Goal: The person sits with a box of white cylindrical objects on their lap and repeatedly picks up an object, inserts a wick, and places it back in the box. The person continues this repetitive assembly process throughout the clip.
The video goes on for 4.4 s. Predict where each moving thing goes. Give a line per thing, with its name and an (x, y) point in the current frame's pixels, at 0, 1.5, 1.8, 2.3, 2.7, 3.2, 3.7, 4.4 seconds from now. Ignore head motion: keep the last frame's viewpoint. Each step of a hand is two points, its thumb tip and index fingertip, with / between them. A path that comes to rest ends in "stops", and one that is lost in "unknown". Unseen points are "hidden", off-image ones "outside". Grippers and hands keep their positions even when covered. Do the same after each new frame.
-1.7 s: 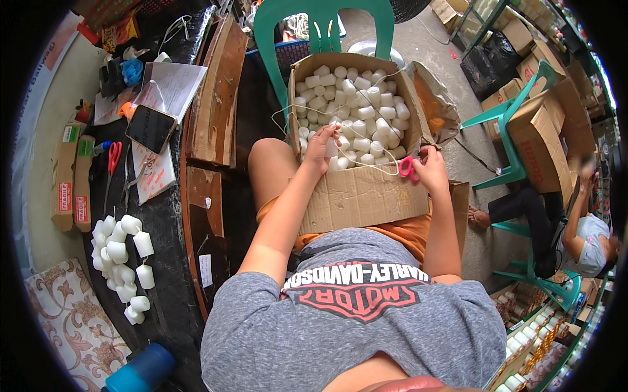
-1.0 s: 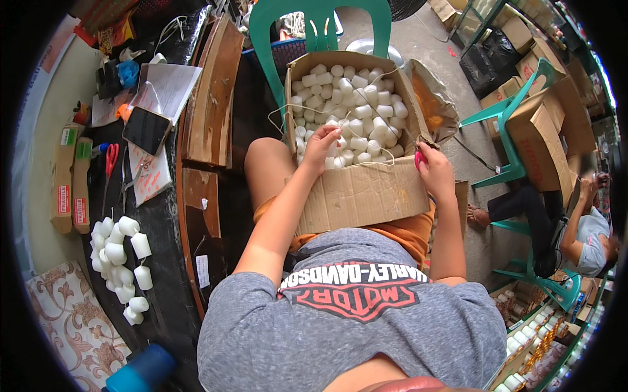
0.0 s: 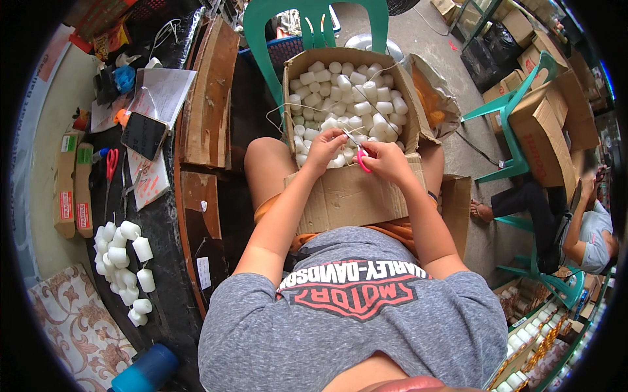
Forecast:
small pink-handled scissors: (359, 151) (371, 115) stops
white cylindrical candle: (334, 152) (337, 156) (338, 145) (336, 133) stops
left hand: (345, 137)/(347, 135) (350, 139)/(352, 143) (337, 129)/(344, 128) (330, 127)/(338, 126) (341, 130)/(333, 124) (330, 125)/(326, 123) (339, 129)/(331, 124) (336, 126)/(331, 123)
right hand: (360, 158)/(363, 148) (355, 133)/(354, 132) (353, 130)/(349, 123) (347, 140)/(349, 137) (350, 140)/(353, 139) stops

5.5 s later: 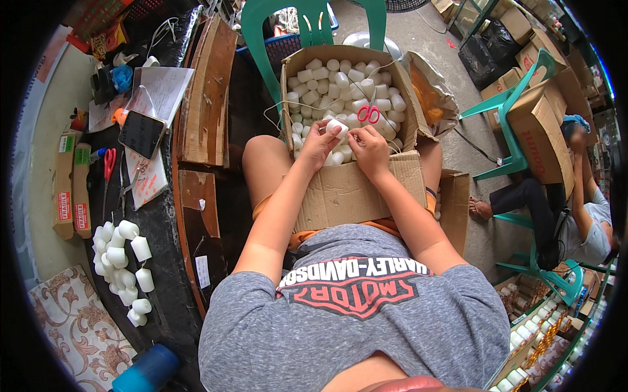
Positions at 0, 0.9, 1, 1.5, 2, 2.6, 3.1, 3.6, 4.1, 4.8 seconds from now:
long cream wick string: (347, 133) (346, 134) (347, 134) (346, 133) (356, 127) (420, 146) (354, 130) (350, 127) (344, 133) (347, 135)
white cylindrical candle: (337, 128) (336, 127) (336, 127) (335, 129) (343, 137) (347, 147) hidden hidden hidden hidden
left hand: (337, 126)/(330, 121) (338, 128)/(330, 121) (338, 128)/(331, 121) (344, 135)/(332, 119) (351, 140)/(348, 129) (351, 139)/(353, 134) (343, 131)/(341, 129) (345, 132)/(345, 131) (346, 136)/(345, 132) (344, 136)/(346, 139)
right hand: (350, 137)/(353, 135) (349, 137)/(353, 135) (349, 138)/(353, 136) (349, 135)/(352, 127) (368, 121)/(367, 125) (543, 199)/(525, 185) (373, 126)/(377, 117) (358, 126)/(357, 125) (353, 134)/(354, 133) (350, 139)/(351, 135)

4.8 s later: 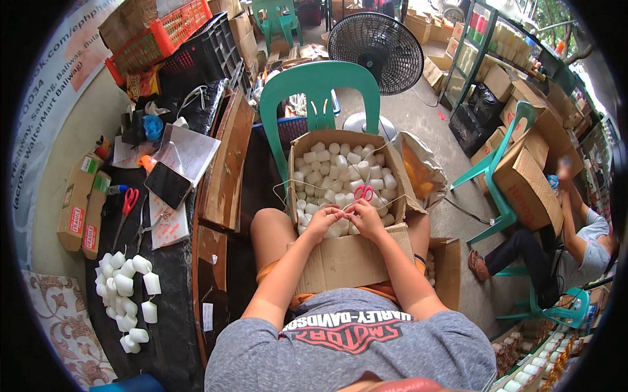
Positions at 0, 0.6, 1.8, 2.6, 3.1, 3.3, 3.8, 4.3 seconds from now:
long cream wick string: (344, 212) (346, 214) (344, 212) (345, 210) (359, 201) (366, 199) (381, 199) (369, 207)
right hand: (346, 215)/(348, 211) (347, 219)/(351, 215) (347, 218)/(348, 213) (350, 223)/(351, 225) (385, 196)/(379, 207) (398, 191)/(390, 200) (422, 188)/(414, 194) (394, 197)/(392, 214)

